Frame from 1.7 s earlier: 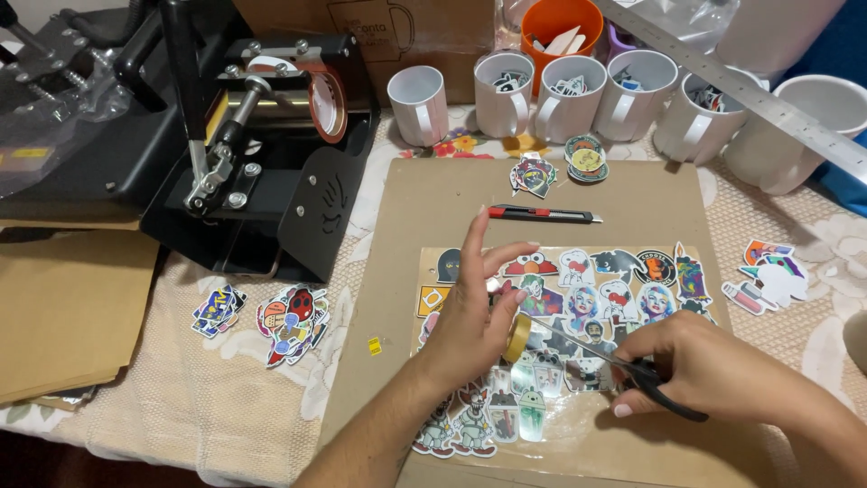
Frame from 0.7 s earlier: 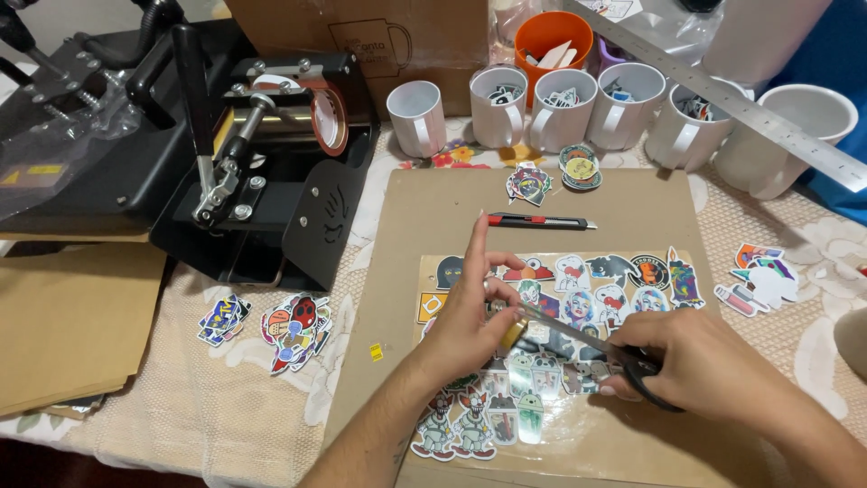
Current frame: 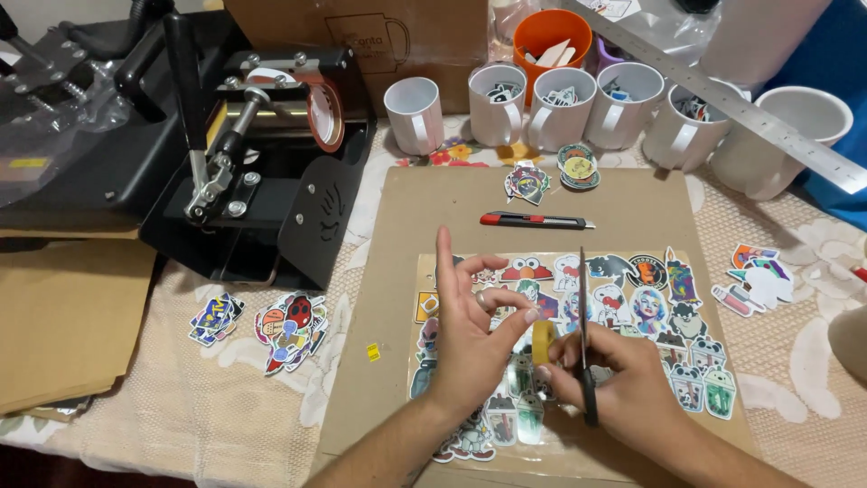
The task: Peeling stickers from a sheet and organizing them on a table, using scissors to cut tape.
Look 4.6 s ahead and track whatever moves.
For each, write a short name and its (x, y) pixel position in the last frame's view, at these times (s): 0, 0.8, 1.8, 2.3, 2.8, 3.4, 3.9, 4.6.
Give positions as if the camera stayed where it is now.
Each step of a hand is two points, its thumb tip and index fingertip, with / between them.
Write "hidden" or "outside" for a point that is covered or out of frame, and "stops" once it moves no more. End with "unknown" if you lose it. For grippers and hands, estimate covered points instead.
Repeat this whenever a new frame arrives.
black-handled scissors: (585, 350) (632, 346) (631, 360) (651, 298) (652, 244) (641, 262) stops
small yellow tape roll: (542, 342) (514, 321) (524, 330) (552, 265) (616, 199) (565, 209) stops
left hand: (533, 312)/(446, 232) (526, 302)/(456, 212) (530, 304)/(470, 211) (512, 287)/(430, 209) (512, 302)/(444, 202) (505, 385)/(431, 237) (384, 378)/(270, 334) (321, 332)/(272, 276)
right hand: (542, 375)/(570, 374) (630, 402)/(637, 361) (630, 404)/(637, 378) (643, 342)/(644, 306) (671, 282)/(666, 251) (576, 351)/(569, 331) (571, 360)/(575, 359) (567, 350)/(566, 343)

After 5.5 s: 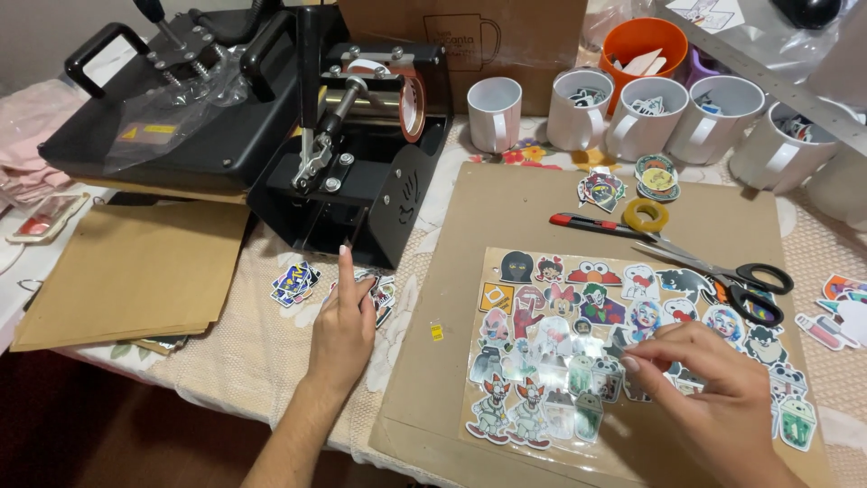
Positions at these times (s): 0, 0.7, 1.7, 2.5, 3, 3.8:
red ladybug sticker: hidden (447, 290) (575, 394) (566, 370) (569, 380) (564, 371)
left hand: (370, 301)/(344, 251) (425, 293)/(349, 242) (530, 406)/(392, 382) (540, 371)/(440, 279) (548, 392)/(439, 289) (541, 378)/(443, 288)
right hand: (629, 360)/(628, 353) (575, 393)/(576, 380) (626, 459)/(631, 432) (584, 403)/(592, 413) (577, 387)/(585, 405) (594, 371)/(583, 375)

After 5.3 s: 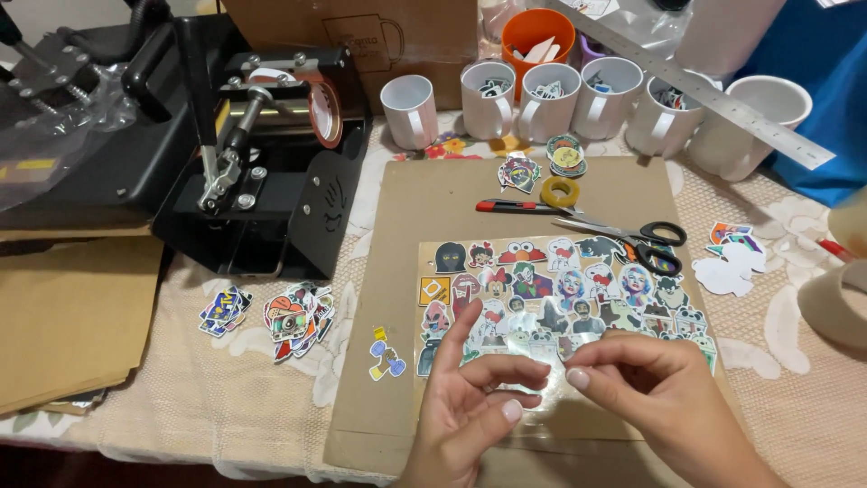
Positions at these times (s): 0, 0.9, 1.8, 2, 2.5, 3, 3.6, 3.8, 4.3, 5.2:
green and orange cartoon sticker: (287, 323) (299, 322) (496, 349) (516, 349) (520, 362) (522, 359) (607, 312) (716, 254) stops
left hand: (518, 406)/(480, 301) (308, 346)/(272, 296) (475, 363)/(441, 295) (498, 364)/(464, 295) (510, 382)/(464, 309) (503, 377)/(464, 308) (507, 352)/(493, 286) (457, 370)/(533, 319) (459, 420)/(545, 353) (410, 389)/(398, 359)
right hand: (575, 376)/(567, 371) (588, 301)/(586, 295) (516, 380)/(519, 380) (537, 373)/(540, 371) (541, 368)/(544, 368) (546, 367)/(548, 355) (634, 321)/(628, 326) (744, 257)/(739, 265) (597, 355)/(582, 334) (595, 360)/(591, 355)

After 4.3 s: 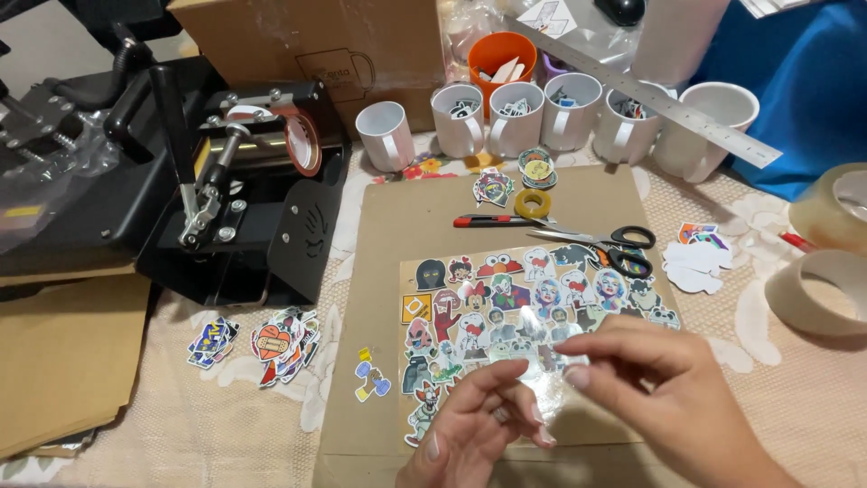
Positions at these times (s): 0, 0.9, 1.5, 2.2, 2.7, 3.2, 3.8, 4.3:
blue and yellow dumbbell sticker: (371, 380) (374, 374) (379, 374) (472, 394) (490, 395) (513, 399) (506, 409) (497, 404)
left hand: (438, 437)/(524, 365) (401, 409)/(388, 380) (367, 388)/(365, 371) (451, 386)/(475, 373) (477, 415)/(464, 385) (500, 408)/(505, 401) (466, 420)/(463, 381) (507, 415)/(513, 411)
right hand: (573, 364)/(558, 344) (571, 369)/(567, 365) (509, 418)/(506, 384) (500, 384)/(511, 329) (528, 390)/(537, 339) (537, 405)/(553, 353) (551, 405)/(559, 354) (535, 408)/(561, 374)

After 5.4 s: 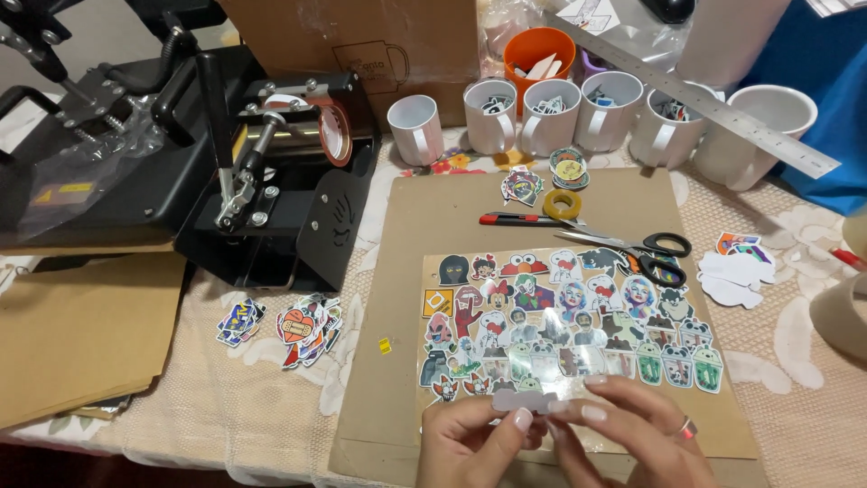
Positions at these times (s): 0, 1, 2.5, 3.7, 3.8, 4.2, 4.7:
blue and yellow dumbbell sticker: (523, 401) (523, 401) (529, 411) (560, 409) (568, 418) (563, 433) (549, 406)
left hand: (527, 415)/(545, 408) (517, 416)/(534, 410) (528, 424)/(544, 398) (541, 407)/(564, 400) (545, 412)/(570, 409) (549, 421)/(575, 443) (529, 408)/(562, 396)
right hand: (551, 424)/(587, 401) (539, 419)/(584, 405) (541, 418)/(569, 374) outside/(785, 436) unknown

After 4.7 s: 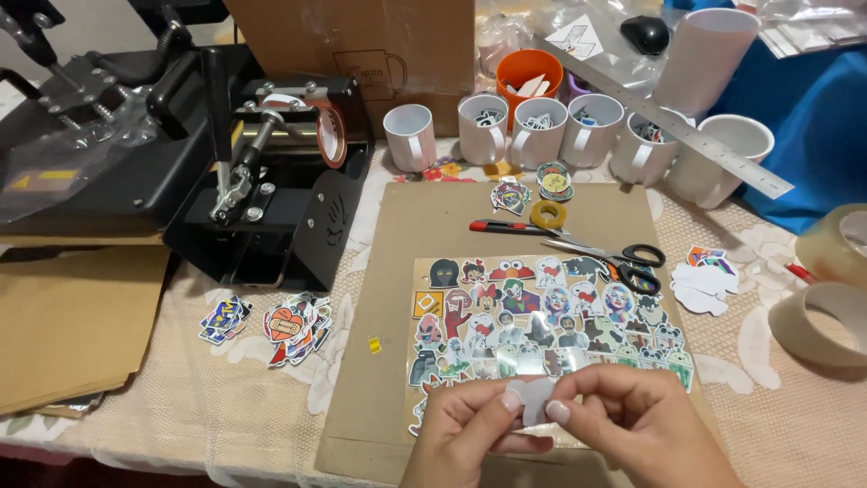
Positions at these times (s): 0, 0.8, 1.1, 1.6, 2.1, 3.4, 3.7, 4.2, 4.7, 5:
black-handled scissors: (616, 260) (616, 260) (616, 260) (616, 260) (616, 260) (616, 260) (571, 250) (573, 235) (588, 230) (572, 273)
small yellow tape roll: (547, 214) (547, 214) (547, 214) (547, 214) (547, 214) (547, 214) (547, 214) (553, 218) (560, 222) (554, 292)
blue and yellow dumbbell sticker: (534, 400) (529, 401) (523, 400) (522, 396) (523, 391) (719, 287) stops
left hand: (519, 396)/(548, 386) (516, 409)/(538, 378) (507, 417)/(518, 376) (499, 388)/(530, 381) (530, 390)/(527, 382) (393, 383)/(401, 370) (413, 391)/(424, 377) (506, 277)/(513, 250) (564, 243)/(569, 226) (548, 296)/(554, 273)
right hand: (556, 409)/(551, 412) (540, 399)/(544, 404) (530, 394)/(536, 395) (551, 381)/(551, 396) (553, 394)/(547, 402) (751, 325)/(749, 291) (580, 254)/(581, 235) (578, 247)/(584, 242) (587, 246)/(580, 235) (579, 286)/(565, 279)

